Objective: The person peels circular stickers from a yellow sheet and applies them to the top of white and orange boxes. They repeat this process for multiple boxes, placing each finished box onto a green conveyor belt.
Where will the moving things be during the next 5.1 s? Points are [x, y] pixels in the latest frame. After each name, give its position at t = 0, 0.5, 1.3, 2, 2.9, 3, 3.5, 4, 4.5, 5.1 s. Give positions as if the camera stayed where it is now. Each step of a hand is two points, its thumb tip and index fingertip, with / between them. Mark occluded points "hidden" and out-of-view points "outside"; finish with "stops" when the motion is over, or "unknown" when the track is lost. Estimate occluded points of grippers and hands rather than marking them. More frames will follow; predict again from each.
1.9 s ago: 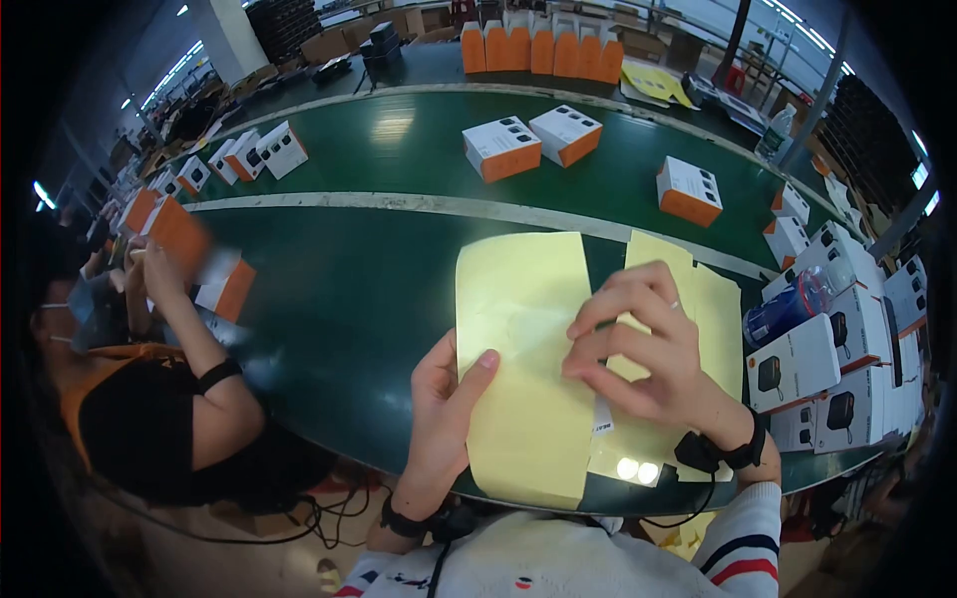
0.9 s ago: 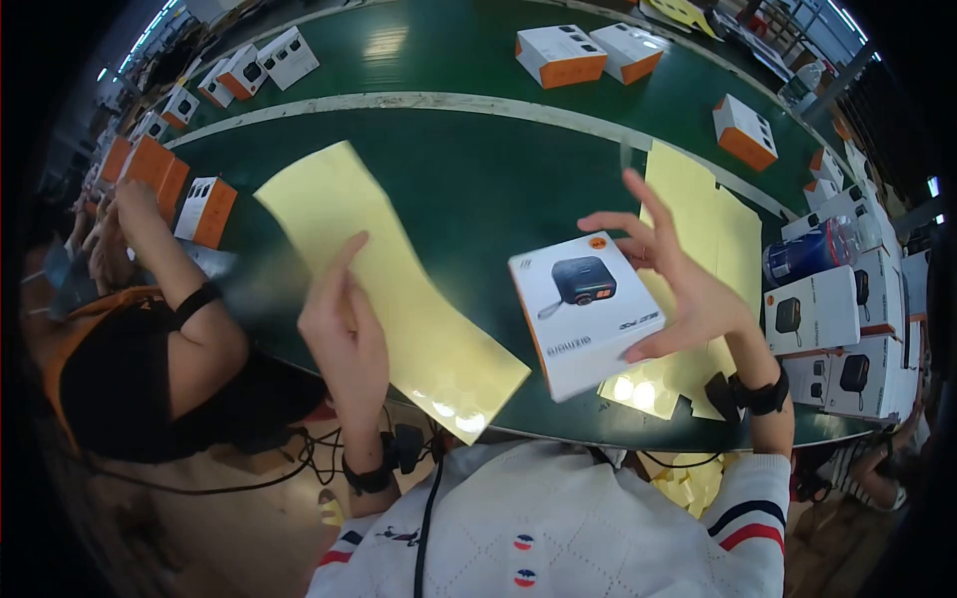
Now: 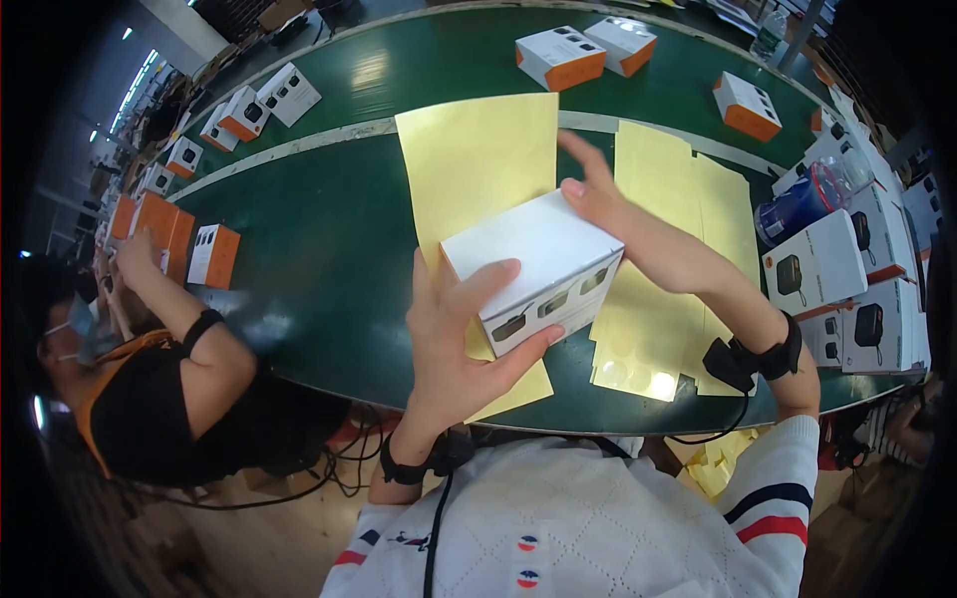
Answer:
yellow sticker sheet: [478, 202] [469, 191] [452, 205] [380, 265] [526, 289] [521, 292] [528, 291] [516, 299] [510, 330] [451, 306]
white and orange box: [531, 272] [511, 276] [500, 292] [540, 59] [624, 56] stops
left hand: [544, 328]/[512, 262] [533, 329]/[486, 260] [523, 335]/[459, 247] [370, 277]/[315, 243] [501, 293]/[512, 248] [511, 296]/[519, 247] [497, 289]/[511, 248] [488, 280]/[509, 241] [478, 282]/[509, 247] [405, 275]/[424, 243]
right hand: [566, 194]/[564, 128] [571, 282]/[570, 278] [522, 292]/[479, 257] [543, 51]/[560, 29] [635, 308]/[598, 264] [628, 312]/[598, 272] [633, 319]/[608, 285] [594, 306]/[582, 298] [585, 322]/[577, 319] [509, 57]/[456, 15]

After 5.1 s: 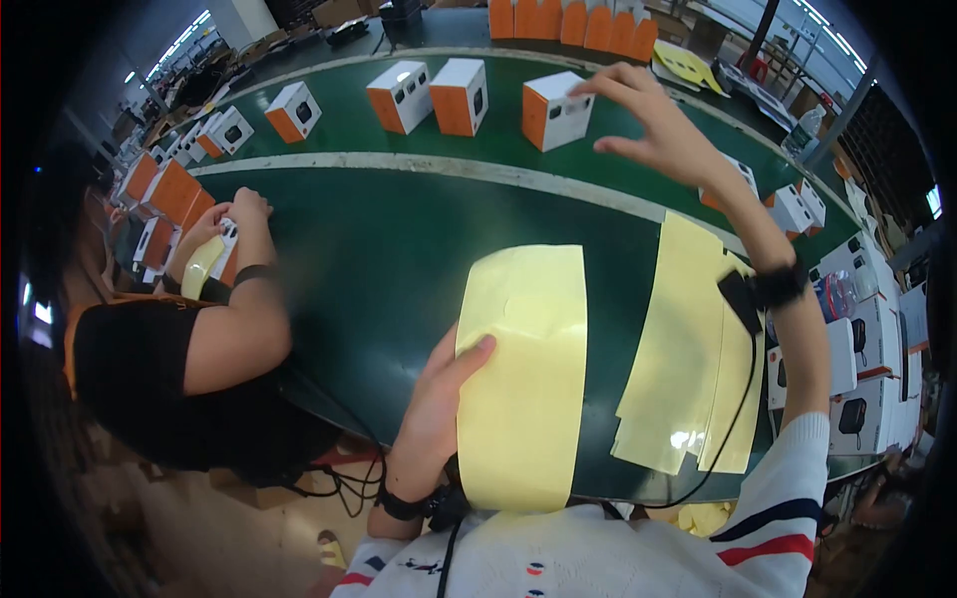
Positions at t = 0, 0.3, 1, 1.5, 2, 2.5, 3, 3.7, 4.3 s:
yellow sticker sheet: [523, 374] [477, 365] [547, 305] [518, 318] [510, 308] [535, 378] [480, 313] [522, 314] [565, 344]
white and orange box: [556, 111] [563, 112] [617, 429] [593, 455] [581, 431] [561, 252] [532, 239] [735, 178] [735, 178]
left hand: [489, 338]/[501, 308] [445, 340]/[436, 303] [610, 442]/[586, 333] [564, 457]/[544, 397] [569, 455]/[549, 391] [454, 326]/[458, 268] [487, 323]/[485, 286] [494, 312]/[521, 333] [549, 338]/[569, 376]
right hand: [606, 144]/[576, 91] [594, 122]/[532, 62] [627, 426]/[642, 178] [650, 472]/[662, 458] [604, 383]/[606, 334] [605, 183]/[578, 170] [575, 148]/[541, 158] [644, 196]/[641, 179] [611, 374]/[601, 353]

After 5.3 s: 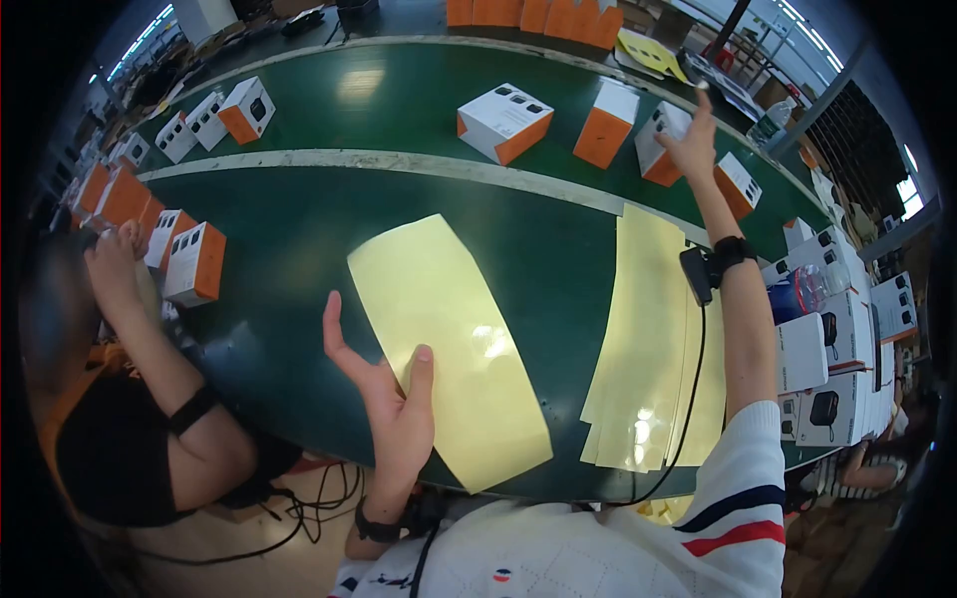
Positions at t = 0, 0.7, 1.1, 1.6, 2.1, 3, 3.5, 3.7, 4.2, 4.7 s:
yellow sticker sheet: [452, 351] [560, 356] [524, 359] [497, 350] [389, 325] [449, 378] [572, 387] [576, 408] [588, 419] [591, 413]
white and orange box: [661, 144] [607, 451] [584, 446] [560, 432] [486, 403] [643, 161] stops
left hand: [417, 347]/[372, 296] [585, 497]/[585, 416] [575, 483]/[568, 440] [561, 480]/[544, 433] [477, 421]/[420, 329] [429, 377]/[361, 303] [539, 421]/[564, 399] [553, 436]/[570, 428] [564, 451]/[560, 453] [508, 412]/[537, 446]
right hand: [658, 132]/[703, 90] [625, 482]/[715, 339] [643, 498]/[649, 489] [598, 435]/[599, 421] [512, 371]/[482, 335] [532, 346]/[518, 266] [601, 401]/[602, 392] [594, 424]/[584, 416] [609, 462]/[603, 453] [614, 453]/[628, 449]

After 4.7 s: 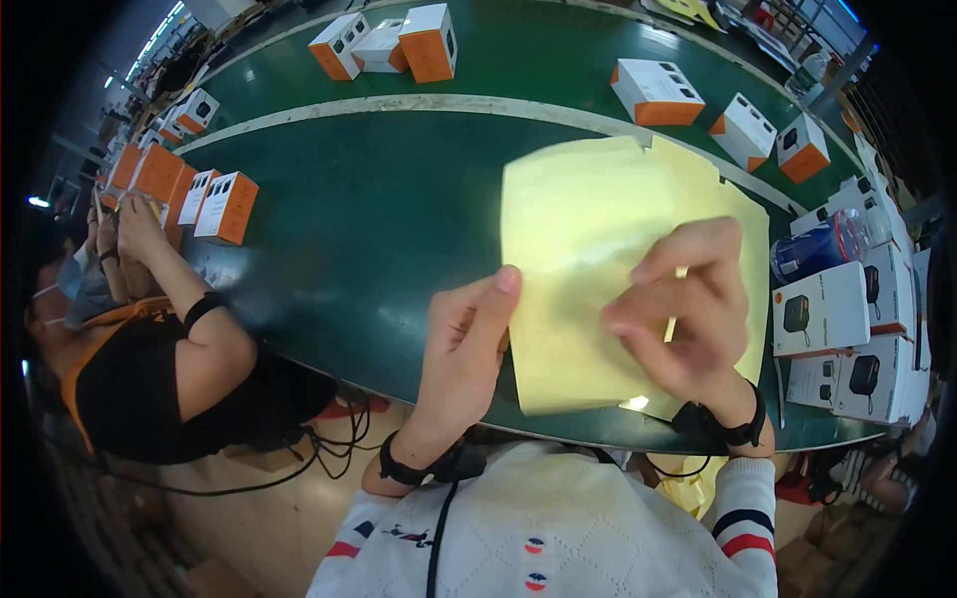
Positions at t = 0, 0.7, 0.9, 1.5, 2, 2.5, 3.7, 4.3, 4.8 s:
yellow sticker sheet: [583, 272] [404, 268] [393, 271] [356, 176] [280, 164] [287, 166] [292, 190] [312, 192] [307, 214]
white and orange box: [428, 42] [443, 45] [444, 40] [335, 247] [236, 233] [238, 221] [403, 41] stops
left hand: [504, 269]/[535, 316] [365, 277]/[390, 278] [358, 287]/[369, 256] [414, 288]/[374, 199] [338, 286]/[302, 230] [336, 283]/[301, 221] [286, 200]/[313, 178] [302, 192]/[327, 174] [294, 190]/[326, 178]
right hand: [610, 323]/[615, 302] [418, 39]/outside [436, 34]/outside [427, 215]/[416, 49] [337, 262]/[336, 247] [307, 210]/[300, 178] [336, 166]/[319, 148] [362, 195]/[341, 179] [343, 184]/[334, 172]

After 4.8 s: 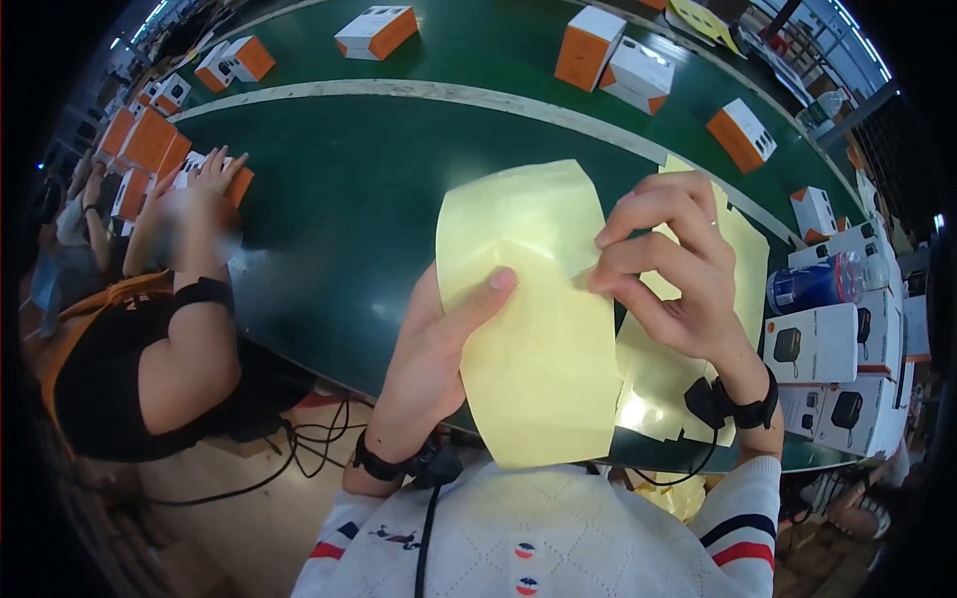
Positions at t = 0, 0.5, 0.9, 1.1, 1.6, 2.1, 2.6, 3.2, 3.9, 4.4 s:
yellow sticker sheet: [529, 311] [455, 282] [453, 294] [449, 298] [461, 309] [467, 308] [499, 316] [484, 267] [577, 194] [600, 247]
white and orange box: [589, 48] [589, 48] [589, 48] [589, 48] [589, 48] [589, 48] [589, 48] [731, 116] [669, 317] [659, 351]
left hand: [509, 271]/[521, 239] [433, 251]/[456, 220] unknown
right hand: [601, 283]/[612, 275] [523, 274]/[509, 263] [518, 272]/[507, 262] [516, 272]/[508, 262] [521, 269]/[513, 258] [538, 278]/[532, 267] [565, 283]/[565, 268] [727, 104]/[752, 66] [633, 408]/[649, 358] [696, 395]/[707, 360]

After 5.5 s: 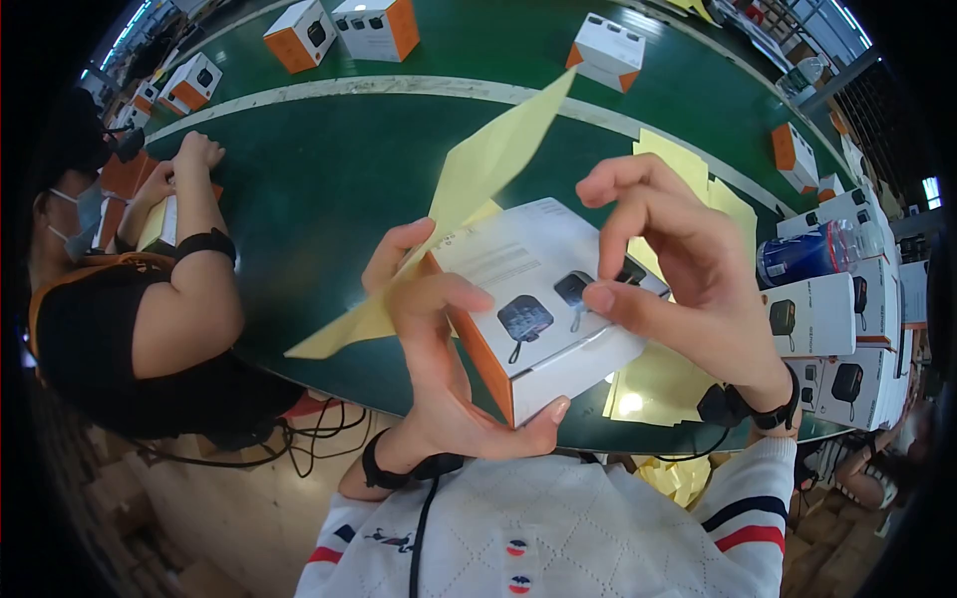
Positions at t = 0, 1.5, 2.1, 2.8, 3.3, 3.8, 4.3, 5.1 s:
yellow sticker sheet: [449, 209] [438, 205] [571, 313] [608, 239] [568, 256] [525, 213] [535, 204] [550, 215]
white and orange box: [538, 306] hidden [700, 71] stops
left hand: [545, 393]/[469, 291] [416, 257]/[425, 222] [539, 310]/[569, 327] [529, 278]/[570, 305] [513, 264]/[538, 327] [454, 240]/[514, 286] [463, 247]/[513, 285] [477, 236]/[516, 301]
right hand: [599, 303]/[612, 285] [493, 261]/[518, 107] [581, 314]/[580, 303] [605, 308]/[603, 297] [573, 302]/[566, 294] [524, 278]/[516, 260] [532, 276]/[519, 265] [548, 288]/[536, 271]

